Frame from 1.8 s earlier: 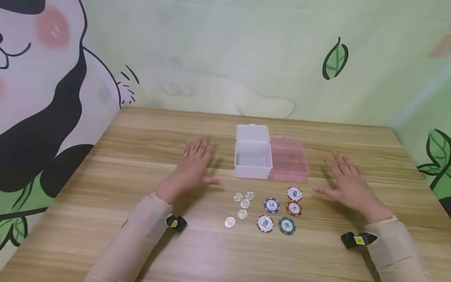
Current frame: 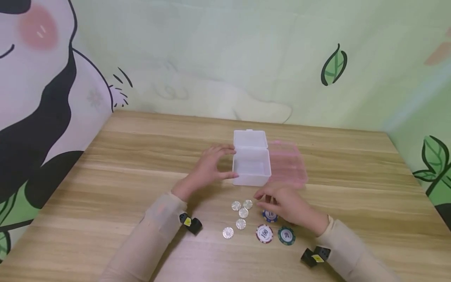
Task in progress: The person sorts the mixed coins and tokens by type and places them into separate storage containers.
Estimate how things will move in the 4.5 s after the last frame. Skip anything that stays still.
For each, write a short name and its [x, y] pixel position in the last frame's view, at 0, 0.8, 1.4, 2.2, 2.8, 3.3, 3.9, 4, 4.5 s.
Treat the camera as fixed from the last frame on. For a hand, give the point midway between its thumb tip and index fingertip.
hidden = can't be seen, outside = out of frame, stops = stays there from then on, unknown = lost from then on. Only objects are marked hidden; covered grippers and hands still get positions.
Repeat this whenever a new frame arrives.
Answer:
silver coin: [248, 204] [248, 204] [248, 204] [247, 204] [249, 172] [242, 168] [239, 171] stops
right hand: [252, 197] [242, 199] [243, 199] [244, 198] [246, 171] [239, 166] [237, 169] stops

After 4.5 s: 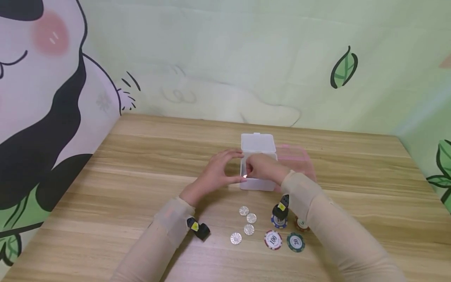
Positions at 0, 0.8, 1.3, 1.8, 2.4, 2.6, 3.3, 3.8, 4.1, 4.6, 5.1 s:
silver coin: [244, 211] [244, 211] [244, 211] [244, 211] [244, 211] [244, 211] [242, 211] [242, 210] [242, 210] [243, 205] [247, 186]
right hand: [245, 174] [243, 165] [247, 172] [244, 195] [240, 204] [239, 205] [239, 205] [238, 204] [238, 204] [239, 198] [245, 181]

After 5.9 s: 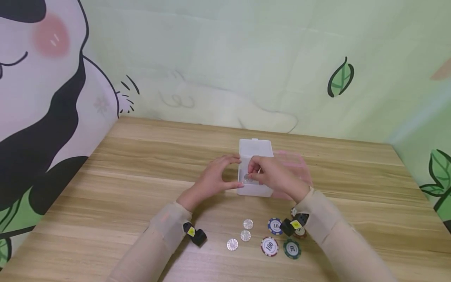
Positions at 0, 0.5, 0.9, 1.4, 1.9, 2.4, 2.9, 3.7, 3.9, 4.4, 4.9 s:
right hand: [245, 173] [244, 174] [243, 175] [246, 177] [245, 177] [245, 174] [245, 175] [247, 194] [246, 200] [244, 213] [244, 217]

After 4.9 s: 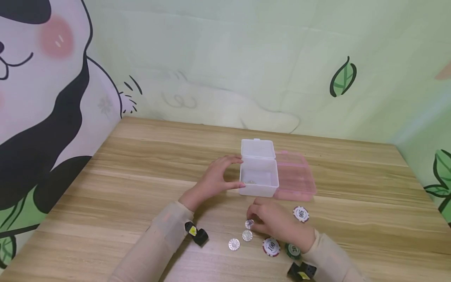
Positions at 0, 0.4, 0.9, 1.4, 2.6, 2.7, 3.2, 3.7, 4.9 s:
silver coin: [249, 224] [249, 224] [250, 223] [249, 225] [251, 189] [252, 185] [251, 176] [250, 179] [252, 181]
right hand: [245, 217] [246, 217] [246, 217] [245, 216] [249, 185] [249, 181] [249, 172] stops

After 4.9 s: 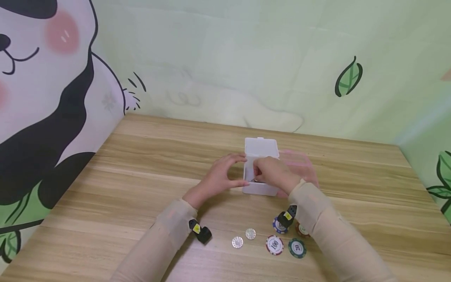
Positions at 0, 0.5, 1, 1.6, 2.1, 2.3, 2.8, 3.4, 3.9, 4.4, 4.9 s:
right hand: [251, 174] [251, 174] [252, 172] [255, 177] [255, 187] [253, 194] [247, 209] [246, 223] stops

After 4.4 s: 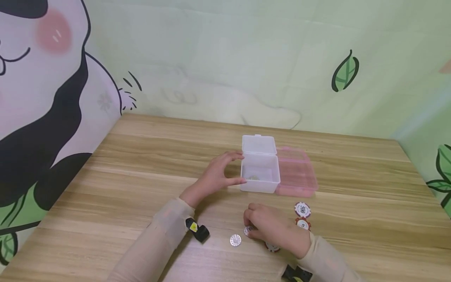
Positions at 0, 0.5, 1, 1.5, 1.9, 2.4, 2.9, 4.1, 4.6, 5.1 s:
silver coin: [249, 230] [249, 230] [249, 232] [250, 227] [252, 219] [255, 203] [259, 183] [255, 173] [255, 176] [255, 177]
right hand: [244, 224] [244, 223] [244, 223] [245, 218] [248, 211] [252, 197] [257, 179] [251, 170] stops

